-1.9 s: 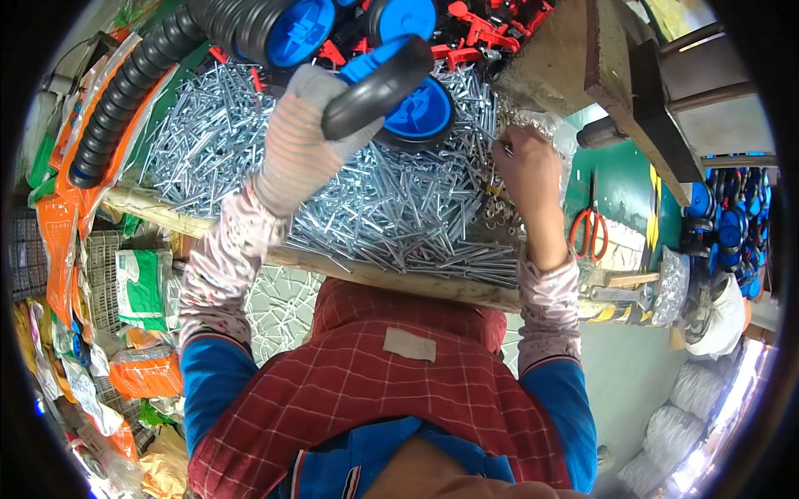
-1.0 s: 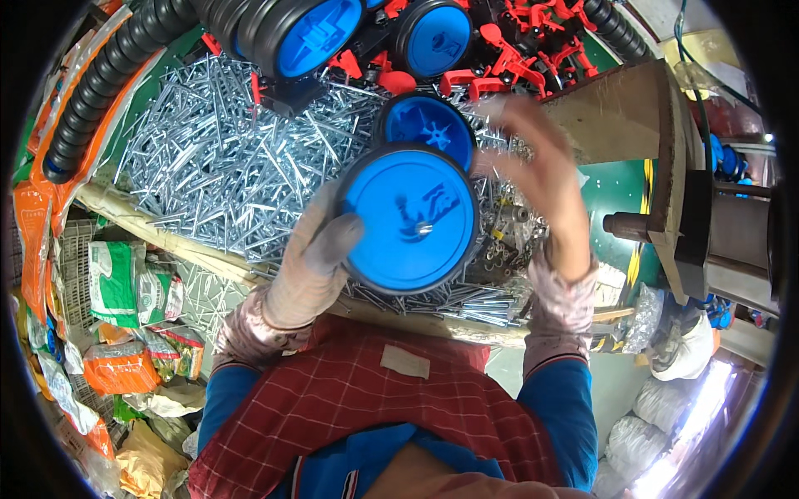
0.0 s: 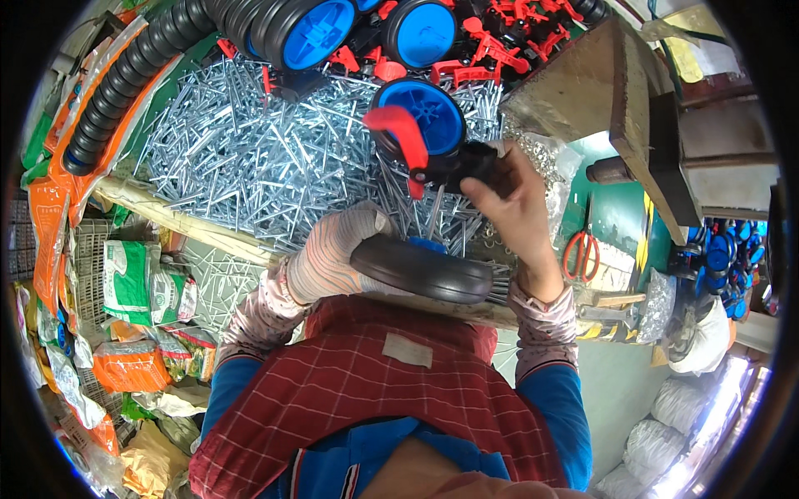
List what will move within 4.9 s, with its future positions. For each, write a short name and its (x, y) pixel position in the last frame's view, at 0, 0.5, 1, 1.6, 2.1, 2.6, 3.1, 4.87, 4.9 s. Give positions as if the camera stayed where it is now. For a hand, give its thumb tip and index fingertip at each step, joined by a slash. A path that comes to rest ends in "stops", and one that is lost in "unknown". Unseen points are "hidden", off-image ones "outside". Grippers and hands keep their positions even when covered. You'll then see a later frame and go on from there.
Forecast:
black wheel with blue hub: (422, 268) (420, 278) (442, 309) (463, 326) (465, 323) (464, 322) (529, 175) hidden hidden
black wheel with blue hub: (421, 119) (419, 125) (487, 220) (494, 267) (494, 261) (493, 261) hidden hidden hidden
black wheel with blue hub: (422, 32) (422, 32) (422, 32) (422, 32) (422, 32) (422, 32) (422, 32) (370, 161) (369, 160)
red and black brake bracket: (431, 156) (404, 232) (444, 256) (455, 284) (455, 280) (453, 277) (468, 203) hidden hidden
steel axle pin: (434, 212) (453, 228) (469, 242) hidden hidden hidden (534, 174) hidden hidden
left hand: (395, 269)/(390, 244) (376, 272)/(377, 259) (426, 299)/(420, 265) (434, 318)/(448, 314) (432, 314)/(449, 306) (432, 311)/(448, 305) (533, 169)/(521, 146) (339, 175)/(329, 135) (337, 177)/(329, 138)
right hand: (465, 186)/(476, 160) (448, 122)/(468, 102) (511, 213)/(526, 200) (533, 206)/(540, 203) (530, 203)/(539, 198) (515, 199)/(529, 197) (531, 192)/(520, 185) (468, 104)/(477, 103) (470, 108)/(478, 105)

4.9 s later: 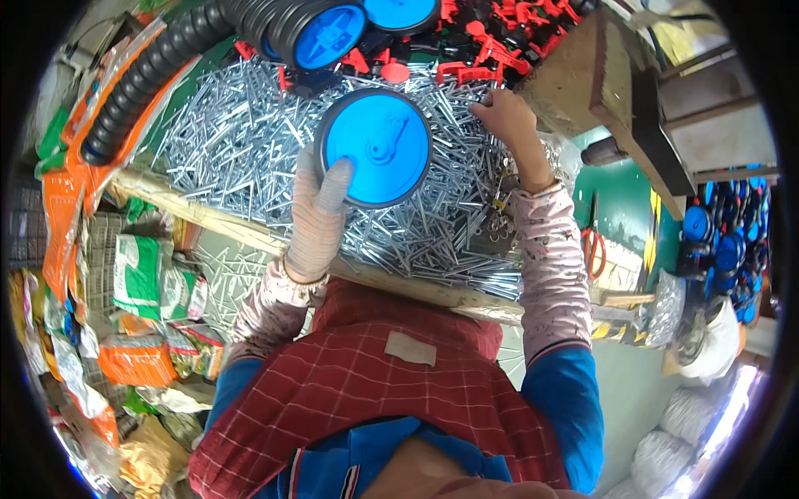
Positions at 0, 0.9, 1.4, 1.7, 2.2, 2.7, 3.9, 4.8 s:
black wheel with blue hub: (375, 148) (378, 125) (357, 132) (401, 187) (410, 232) (387, 191) (441, 273) (458, 301)
black wheel with blue hub: (399, 10) (399, 10) (399, 10) (399, 10) (399, 10) (399, 10) (469, 164) (486, 232)
red and black brake bracket: hidden hidden hidden (498, 54) (448, 117) (421, 132) (463, 228) (475, 261)
steel axle pin: hidden hidden (367, 126) (387, 142) (419, 170) hidden (465, 203) hidden
left hand: (343, 161)/(337, 129) (350, 130)/(351, 111) (320, 142)/(311, 105) (379, 203)/(365, 149) (396, 261)/(365, 200) (375, 215)/(348, 156) (438, 250)/(455, 226) (431, 297)/(449, 272)
right hand: (475, 106)/(483, 104) (398, 151)/(364, 125) (351, 164)/(318, 83) (506, 55)/(507, 50) (474, 119)/(460, 128) (443, 134)/(436, 139) (508, 184)/(519, 172) (532, 170)/(541, 166)

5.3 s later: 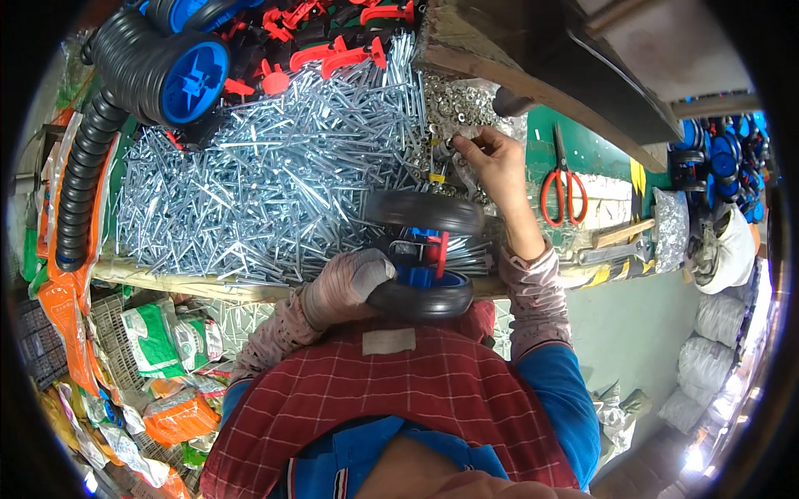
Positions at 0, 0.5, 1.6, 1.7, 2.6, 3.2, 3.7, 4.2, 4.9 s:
black wheel with blue hub: (419, 293) (459, 157) hidden hidden hidden hidden hidden hidden hidden
black wheel with blue hub: hidden hidden hidden hidden (280, 121) (279, 156) (323, 228) (354, 280) (368, 312)
black wheel with blue hub: (194, 82) (194, 82) (193, 81) (200, 78) (299, 159) (283, 152) (265, 144) stops
red and black brake bracket: hidden hidden hidden hidden hidden hidden hidden (370, 101) (280, 268)
steel axle pin: hidden hidden hidden hidden hidden (311, 148) (325, 232) (343, 224) (371, 223)
left hand: (392, 296)/(392, 273) (454, 151)/(433, 123) (186, 87)/(144, 71) (187, 89)/(143, 71) (278, 125)/(254, 88) (255, 156)/(262, 122) (300, 245)/(290, 192) (326, 285)/(319, 276) (329, 317)/(325, 316)
right hand: (457, 140)/(461, 142) (479, 153)/(475, 136) (734, 159)/(722, 129) (631, 114)/(631, 107) (390, 71)/(386, 63) (341, 149)/(329, 136) (365, 62)/(349, 42) (366, 120)/(365, 97) (305, 298)/(295, 261)

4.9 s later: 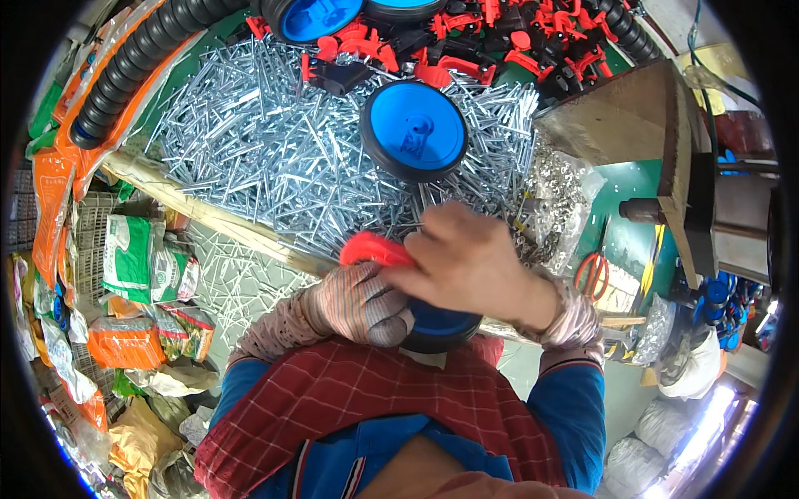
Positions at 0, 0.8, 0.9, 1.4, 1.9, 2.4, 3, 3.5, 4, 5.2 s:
black wheel with blue hub: (437, 322) (452, 323) (459, 330) (478, 335) (478, 332) (478, 333) (482, 325) (466, 349) (470, 343) (525, 202)
black wheel with blue hub: (415, 128) (509, 241) (520, 240) (512, 278) (512, 273) (513, 274) (516, 265) (501, 291) (503, 285) hidden
red and black brake bracket: (385, 253) (467, 275) (476, 285) (481, 293) (478, 288) (478, 289) (484, 286) (469, 306) (472, 301) (477, 243)
steel axle pin: (471, 244) (484, 251) (493, 263) hidden hidden hidden hidden hidden hidden hidden
left hand: (391, 314)/(395, 313) (430, 319)/(422, 300) (440, 329)/(435, 306) (450, 318)/(465, 315) (443, 324)/(474, 310) (446, 327)/(468, 312) (455, 320)/(475, 302) (436, 337)/(462, 330) (440, 332)/(461, 324) (526, 202)/(534, 171)
right hand: (397, 292)/(408, 253) (560, 250)/(530, 215) (567, 250)/(538, 218) (551, 227)/(545, 221) (547, 201)/(556, 194) (543, 211)/(545, 216) (541, 205)/(538, 199) (534, 223)/(541, 213) (541, 201)/(539, 199) (541, 222)/(534, 202)

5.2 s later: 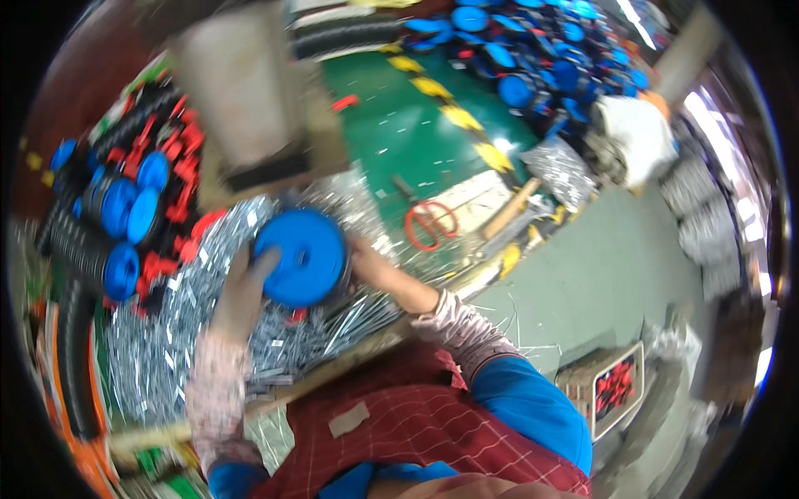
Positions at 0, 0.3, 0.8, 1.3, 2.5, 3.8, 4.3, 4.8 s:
black wheel with blue hub: (301, 257) (568, 27) hidden hidden hidden hidden hidden hidden
black wheel with blue hub: hidden hidden hidden hidden (205, 337) (285, 362) (282, 365) (315, 369)
black wheel with blue hub: (120, 271) (120, 271) (120, 271) (125, 267) (151, 303) (151, 303) (151, 303) (233, 295)
red and black brake bracket: hidden hidden hidden hidden hidden (233, 270) (258, 363) (285, 344)
steel axle pin: hidden hidden hidden hidden (217, 318) (259, 318) (245, 333) (284, 313)
left hand: (279, 264)/(272, 239) (251, 313)/(258, 300) (238, 322)/(236, 302) (110, 265)/(96, 264) (197, 357)/(194, 326) (260, 372)/(263, 366) (272, 391)/(259, 385) (290, 382)/(281, 351)
right hand: (335, 251)/(328, 242) (601, 83)/(580, 75) (340, 276)/(337, 277) (276, 278)/(270, 273) (230, 307)/(218, 303) (240, 277)/(228, 264) (205, 315)/(179, 283) (281, 249)/(267, 253)

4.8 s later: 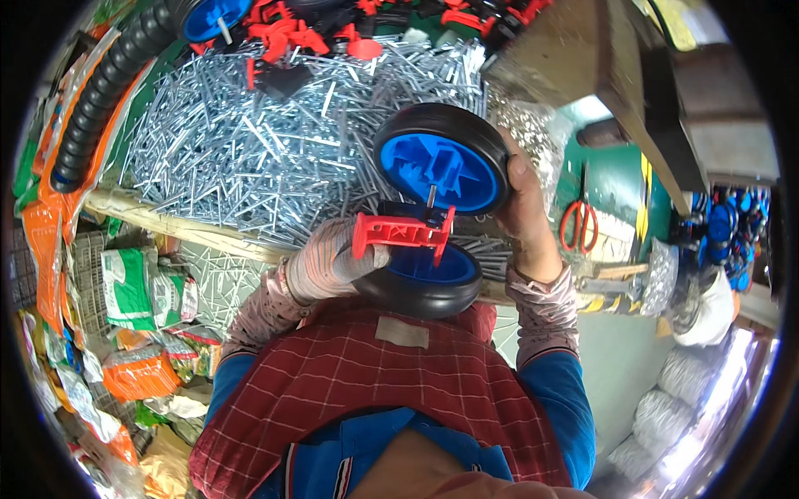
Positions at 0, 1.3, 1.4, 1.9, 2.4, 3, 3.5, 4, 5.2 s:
black wheel with blue hub: (418, 278) (460, 296) (460, 297) (461, 298) (460, 297) (463, 297) (461, 298) (461, 296) (521, 132)
black wheel with blue hub: (443, 160) (496, 226) (497, 226) (498, 227) (497, 227) (502, 227) (501, 228) (502, 229) (501, 182)
red and black brake bracket: (404, 230) (457, 264) (459, 264) (461, 264) (460, 264) (462, 263) (460, 263) (460, 262) hidden
left hand: (380, 273)/(390, 232) (424, 290)/(456, 277) (426, 290)/(457, 276) (428, 292)/(457, 279) (425, 289)/(459, 277) (431, 285)/(459, 275) (424, 287)/(465, 276) (424, 289)/(460, 274) (522, 120)/(506, 106)
right hand: (511, 150)/(465, 128) (522, 166)/(527, 166) (521, 166)/(524, 163) (507, 164)/(512, 156) (504, 153)/(512, 145) (503, 176)/(514, 158) (504, 170)/(512, 151) (507, 176)/(515, 156) (525, 163)/(511, 155)

